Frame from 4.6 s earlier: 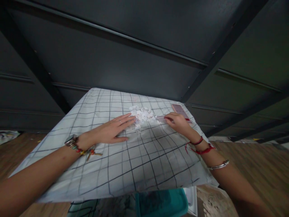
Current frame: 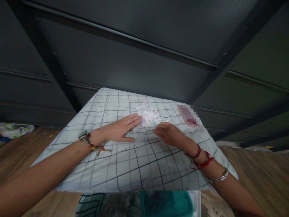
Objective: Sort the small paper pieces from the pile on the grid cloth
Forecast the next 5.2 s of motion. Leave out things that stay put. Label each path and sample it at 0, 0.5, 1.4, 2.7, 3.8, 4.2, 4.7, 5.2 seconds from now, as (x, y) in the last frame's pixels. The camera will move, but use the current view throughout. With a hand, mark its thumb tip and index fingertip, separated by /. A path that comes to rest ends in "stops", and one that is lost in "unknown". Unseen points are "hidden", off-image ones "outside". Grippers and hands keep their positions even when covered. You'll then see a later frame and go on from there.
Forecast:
small translucent plastic strip: (150, 131) (150, 127) (146, 131) (156, 138) (138, 147) (144, 159) (151, 163) (162, 172)
right hand: (156, 132)/(157, 135) (157, 127)/(157, 130) (150, 132)/(151, 134) (161, 141)/(160, 142) (144, 147)/(144, 148) (150, 156)/(147, 155) (158, 158)/(156, 159) (174, 167)/(169, 172)

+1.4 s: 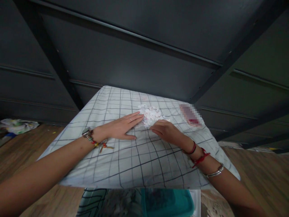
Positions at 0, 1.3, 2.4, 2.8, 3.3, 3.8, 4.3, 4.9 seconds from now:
small translucent plastic strip: (148, 129) (158, 137) (141, 145) (146, 156) (153, 161) (164, 170) (178, 183) (175, 156)
left hand: (136, 139)/(145, 119) (136, 138)/(145, 118) (135, 140)/(143, 120) (135, 139)/(143, 121) (138, 154)/(152, 144) (132, 182)/(149, 164) (131, 183)/(149, 163) (136, 175)/(151, 163)
right hand: (153, 131)/(153, 133) (163, 140)/(162, 141) (147, 145)/(146, 146) (152, 154)/(149, 153) (160, 157)/(158, 157) (176, 166)/(171, 171) (192, 186)/(185, 187) (186, 158)/(181, 159)

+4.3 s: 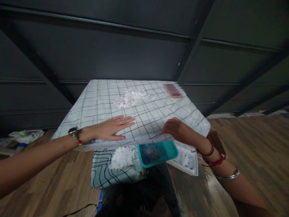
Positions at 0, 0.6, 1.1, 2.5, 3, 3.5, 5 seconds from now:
small translucent plastic strip: (158, 133) (151, 115) (134, 96) (148, 97) (144, 97) (149, 100) (146, 109)
left hand: (124, 139)/(135, 125) (126, 133)/(136, 124) (123, 107)/(130, 104) (143, 122)/(151, 114) (143, 117)/(148, 111) (142, 118)/(146, 114) (135, 121)/(140, 116)
right hand: (166, 132)/(163, 134) (158, 113)/(157, 117) (137, 94)/(136, 96) (151, 96)/(151, 98) (149, 96)/(148, 98) (154, 99)/(154, 102) (152, 108)/(153, 110)

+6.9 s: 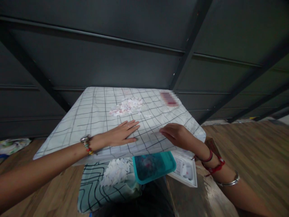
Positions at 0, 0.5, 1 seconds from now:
small translucent plastic strip: (155, 131) (140, 107) hidden
left hand: (135, 141)/(141, 127) (137, 132)/(142, 128) (136, 128)/(138, 127)
right hand: (162, 133)/(159, 133) (144, 106)/(143, 108) (141, 106)/(140, 108)

